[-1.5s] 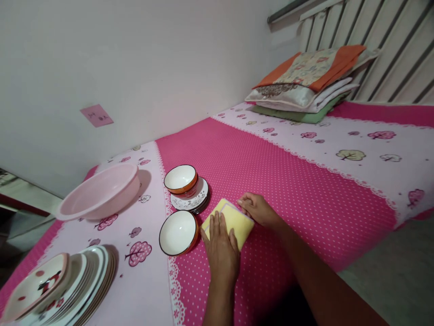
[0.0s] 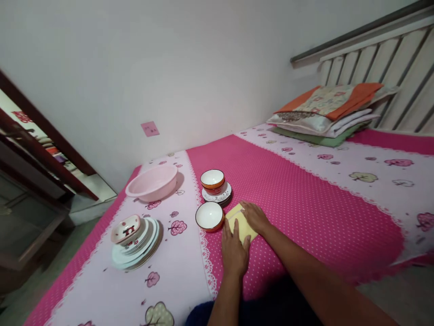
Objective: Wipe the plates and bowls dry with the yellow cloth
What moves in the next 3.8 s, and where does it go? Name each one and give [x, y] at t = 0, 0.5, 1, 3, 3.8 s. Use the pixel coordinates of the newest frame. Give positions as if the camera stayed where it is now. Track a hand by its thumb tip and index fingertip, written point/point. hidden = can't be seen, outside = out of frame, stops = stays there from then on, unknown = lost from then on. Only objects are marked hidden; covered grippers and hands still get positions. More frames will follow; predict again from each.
yellow cloth: [241, 223] [241, 223] [241, 223] [235, 225] [226, 213]
left hand: [246, 236]/[235, 220] [245, 243]/[226, 227] [234, 254]/[216, 239] [197, 220]/[199, 218] [183, 218]/[192, 210]
right hand: [241, 210]/[240, 203] [270, 226]/[268, 216] [280, 244]/[276, 228] [227, 215]/[228, 212] [227, 206]/[225, 204]

